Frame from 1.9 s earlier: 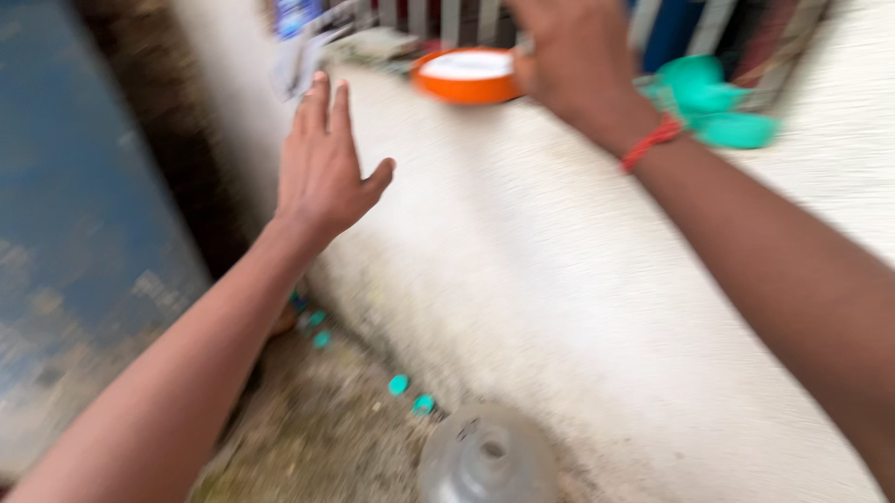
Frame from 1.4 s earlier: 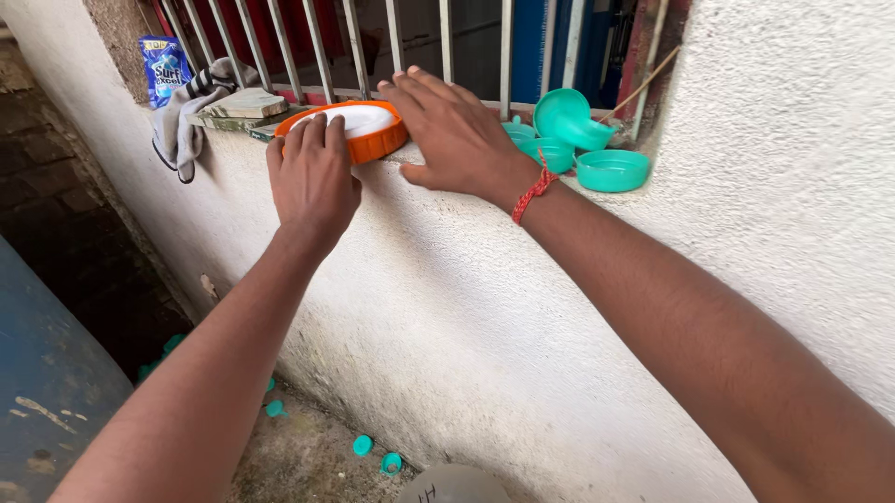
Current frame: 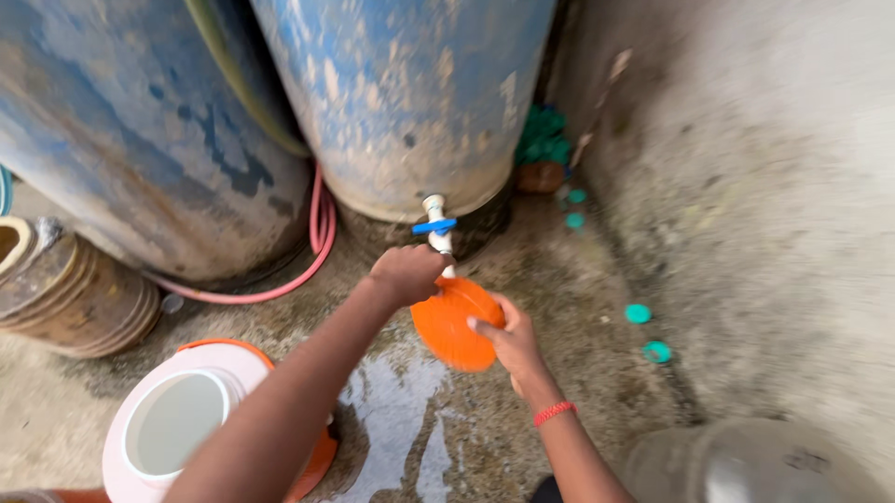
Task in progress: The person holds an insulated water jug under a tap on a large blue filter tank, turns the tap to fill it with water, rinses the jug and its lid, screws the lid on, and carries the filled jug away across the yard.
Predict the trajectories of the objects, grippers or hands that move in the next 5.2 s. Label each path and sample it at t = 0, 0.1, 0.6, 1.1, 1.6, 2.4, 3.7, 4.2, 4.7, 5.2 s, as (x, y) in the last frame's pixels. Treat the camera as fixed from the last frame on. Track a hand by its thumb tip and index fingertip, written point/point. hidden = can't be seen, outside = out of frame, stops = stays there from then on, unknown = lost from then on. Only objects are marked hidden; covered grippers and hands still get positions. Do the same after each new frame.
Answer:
orange screw lid: (457, 323) (455, 359) (461, 345) (456, 340) (431, 356) (447, 329) (449, 332) (451, 331) (519, 303) (515, 312)
left hand: (438, 296)/(445, 271) (418, 279)/(412, 271) (454, 241)/(423, 243) (426, 233)/(422, 243) (467, 314)/(450, 306) (419, 315)/(426, 325) (434, 242)/(412, 226) (454, 238)/(440, 229) (365, 349)/(307, 304) (293, 397)/(195, 373)
right hand: (468, 318)/(477, 296) (462, 331)/(467, 321) (488, 339)/(486, 340) (480, 337)/(479, 337) (460, 341)/(453, 338) (424, 342)/(428, 313) (477, 319)/(480, 310) (482, 314)/(478, 311) (529, 324)/(535, 296) (539, 343)/(530, 312)

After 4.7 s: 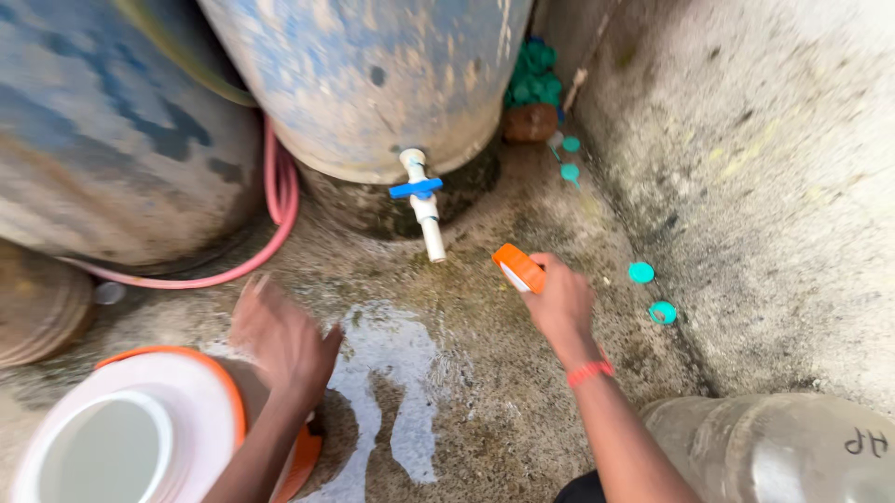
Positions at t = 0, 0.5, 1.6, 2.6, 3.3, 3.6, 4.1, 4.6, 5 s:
orange screw lid: (519, 268) (516, 279) (523, 271) (389, 312) (391, 314) (391, 313) (393, 321) stops
white and orange insulated jug: (157, 430) (157, 430) (381, 336) (389, 339) (397, 337) (397, 335) (408, 333) stops
left hand: (342, 331)/(265, 285) (261, 390)/(132, 378) (440, 386)/(404, 330) (357, 320)/(321, 306) (350, 322)/(335, 328) (350, 315)/(333, 321) (290, 335)/(303, 324) (340, 338)/(312, 340) (339, 335)/(316, 339)
right hand: (529, 291)/(535, 259) (545, 315)/(536, 282) (550, 323)/(533, 293) (401, 339)/(421, 288) (399, 344)/(416, 289) (397, 327)/(411, 286) (341, 334)/(332, 286) (334, 361)/(337, 290) (387, 379)/(336, 321)

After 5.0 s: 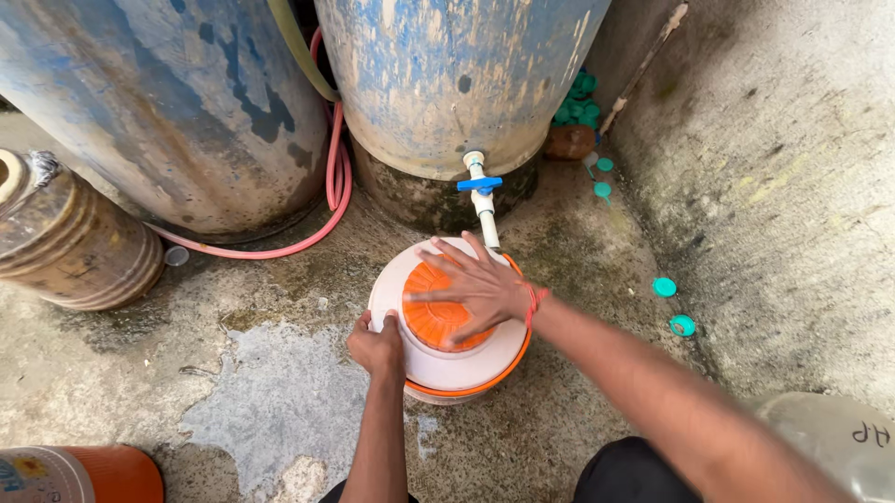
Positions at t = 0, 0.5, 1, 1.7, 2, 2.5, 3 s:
orange screw lid: (452, 303) (452, 302) (455, 340) (17, 159) outside hidden hidden
white and orange insulated jug: (449, 320) (449, 321) (452, 338) (36, 204) outside hidden hidden
left hand: (392, 311)/(369, 313) (399, 338)/(392, 357) (368, 369)/(390, 379) unknown
right hand: (443, 347)/(403, 292) (453, 329)/(468, 291) (441, 353)/(456, 332) outside/(16, 96) outside unknown

